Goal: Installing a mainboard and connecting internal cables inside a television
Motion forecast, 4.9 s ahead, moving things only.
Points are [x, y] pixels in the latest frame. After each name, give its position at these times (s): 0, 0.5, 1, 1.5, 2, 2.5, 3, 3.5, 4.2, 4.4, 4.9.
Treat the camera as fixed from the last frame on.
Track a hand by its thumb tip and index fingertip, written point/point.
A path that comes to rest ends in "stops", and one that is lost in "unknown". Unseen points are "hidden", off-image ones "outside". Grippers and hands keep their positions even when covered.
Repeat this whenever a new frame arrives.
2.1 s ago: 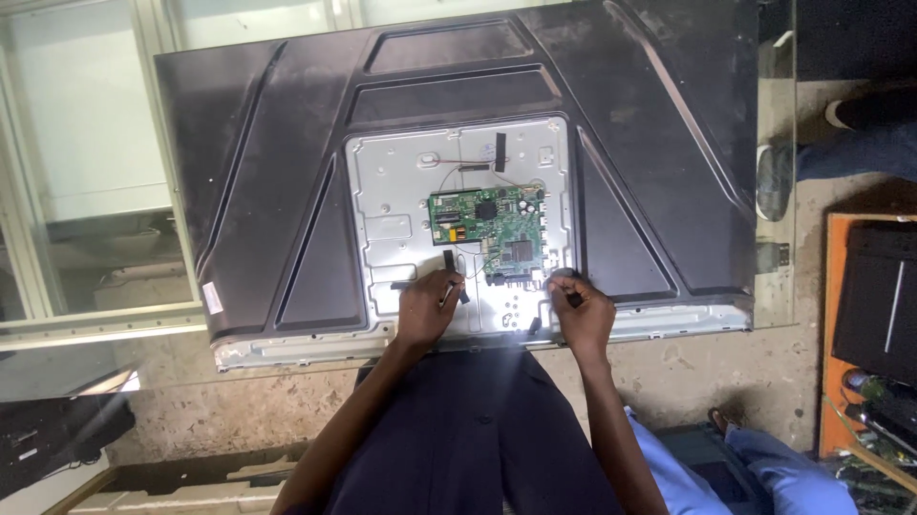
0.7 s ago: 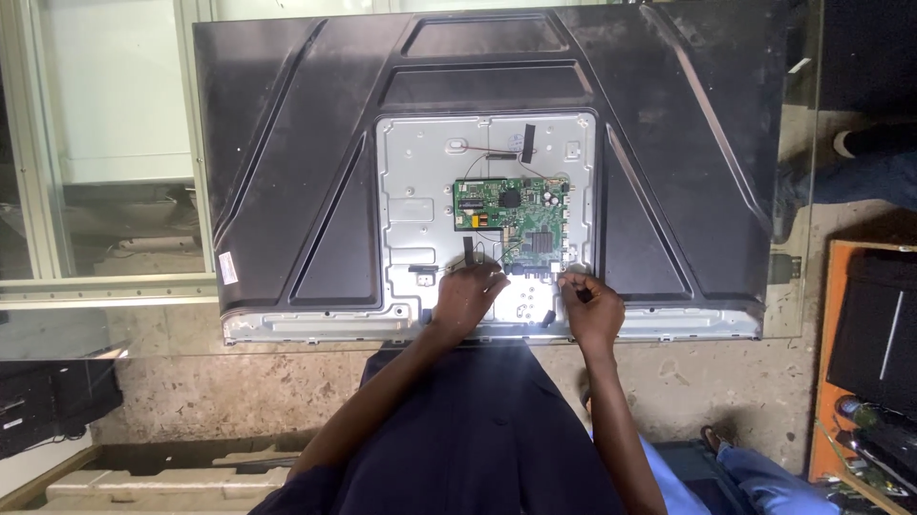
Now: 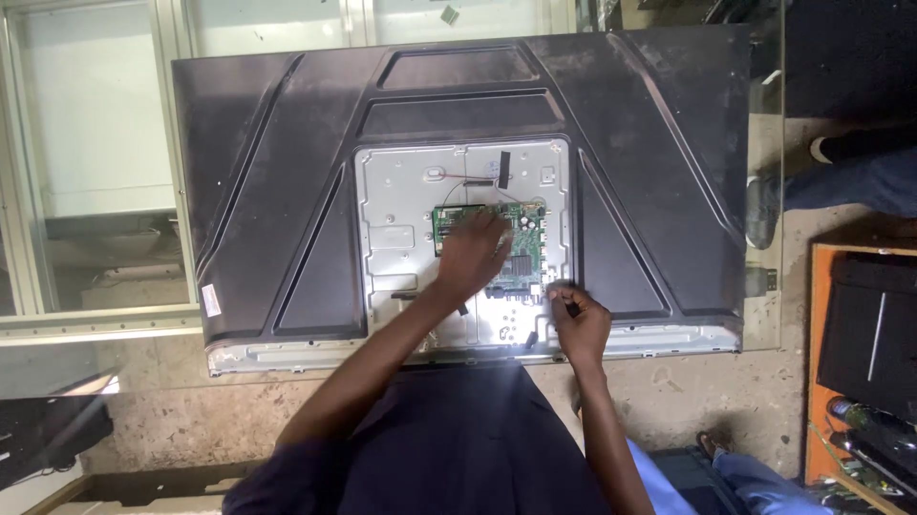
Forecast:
left hand: [510, 241]/[505, 233] [523, 198]/[529, 195] [523, 200]/[524, 198] [529, 203]/[530, 204] [530, 207]/[529, 205] [529, 205]/[531, 203] [529, 211]/[533, 209] [528, 211]/[532, 208] [486, 305]/[485, 301] [489, 302]/[488, 299] [486, 297]/[484, 297]

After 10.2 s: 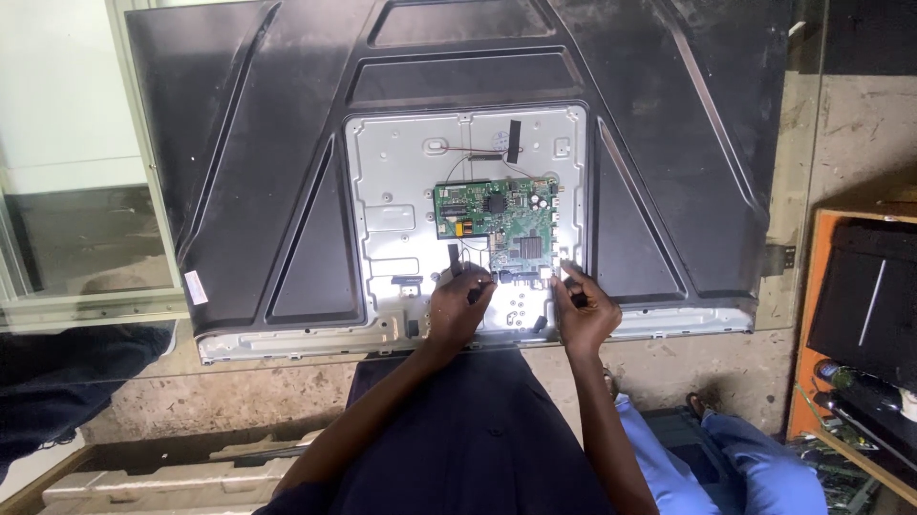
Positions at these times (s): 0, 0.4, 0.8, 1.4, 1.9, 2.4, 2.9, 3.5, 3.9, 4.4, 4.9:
left hand: [495, 284]/[490, 277] [495, 285]/[490, 274] [496, 285]/[493, 273] [495, 285]/[489, 270] [493, 287]/[489, 270] [473, 310]/[470, 305] [405, 350]/[399, 361] [393, 369]/[388, 370] [398, 366]/[386, 368] [409, 362]/[398, 364] [414, 354]/[402, 356]
right hand: [552, 278]/[564, 271] [550, 273]/[559, 265] [550, 276]/[558, 266] [551, 274]/[558, 267] [550, 277]/[558, 270] [555, 279]/[560, 272] [564, 282]/[563, 274] [523, 369]/[512, 381] [519, 360]/[510, 371] [541, 335]/[537, 357] [529, 314]/[531, 318]

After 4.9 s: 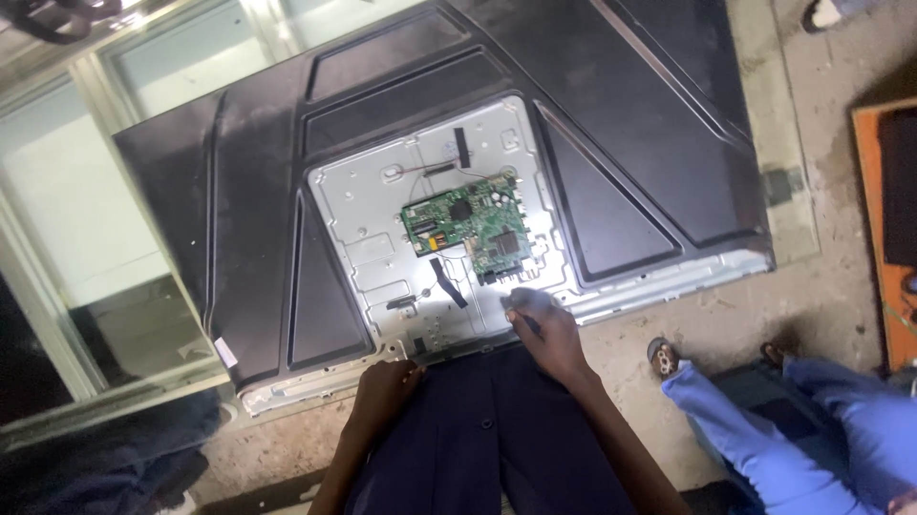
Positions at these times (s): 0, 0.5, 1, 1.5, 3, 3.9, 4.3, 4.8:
thin black antenna wire: [453, 257] [457, 253] [458, 263] [412, 264] [451, 271] [460, 272] stops
left hand: [425, 368]/[417, 372] [454, 273]/[458, 256] [459, 269]/[463, 265] [409, 270]/[410, 266] [454, 278]/[455, 273] [457, 260]/[455, 264] stops
right hand: [502, 308]/[508, 311] [492, 292]/[513, 303] [498, 301]/[505, 319] [471, 310]/[478, 324] [482, 312]/[485, 329] [494, 291]/[495, 315] [490, 295]/[492, 315] [471, 278]/[466, 265]

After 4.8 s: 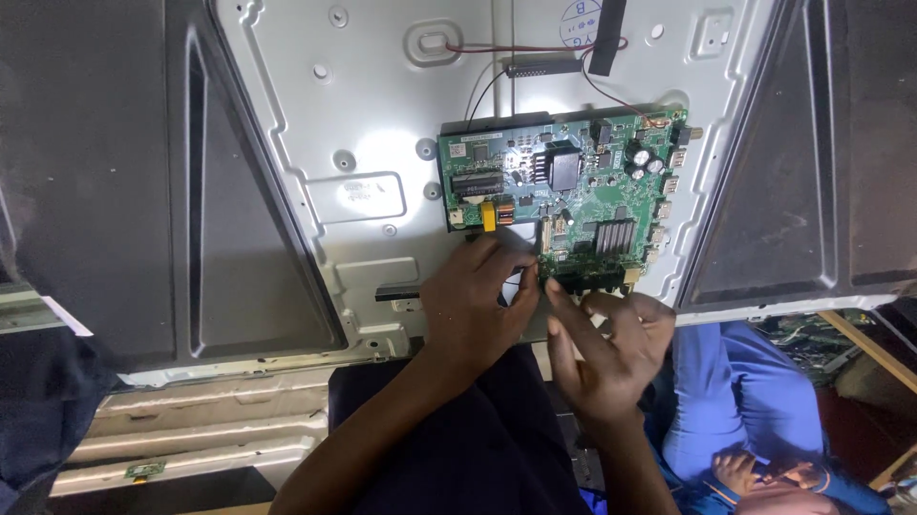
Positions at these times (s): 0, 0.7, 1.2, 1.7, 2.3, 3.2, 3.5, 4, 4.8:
right hand: [560, 312]/[555, 285] [555, 290]/[532, 259] [559, 289]/[536, 271] [564, 294]/[540, 271] [564, 289]/[542, 272] [561, 289]/[542, 269] [561, 290]/[543, 267] [559, 291]/[541, 268] [559, 282]/[537, 269]

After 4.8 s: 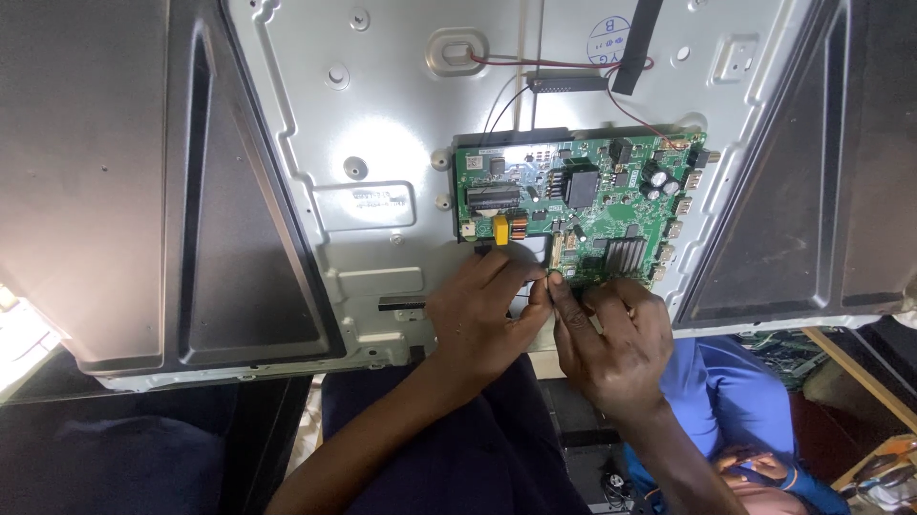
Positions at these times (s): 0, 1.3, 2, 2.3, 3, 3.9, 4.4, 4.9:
left hand: [536, 275]/[540, 275] [540, 281]/[542, 276] [531, 279]/[536, 276] [527, 275]/[525, 289] [528, 275]/[525, 272] [518, 273]/[517, 282] stops
right hand: [569, 299]/[548, 285] [580, 292]/[582, 283] [558, 275]/[571, 270] [557, 272]/[562, 274] [550, 274]/[557, 271] [550, 274]/[552, 274] [552, 277]/[556, 273] [556, 276]/[562, 274]

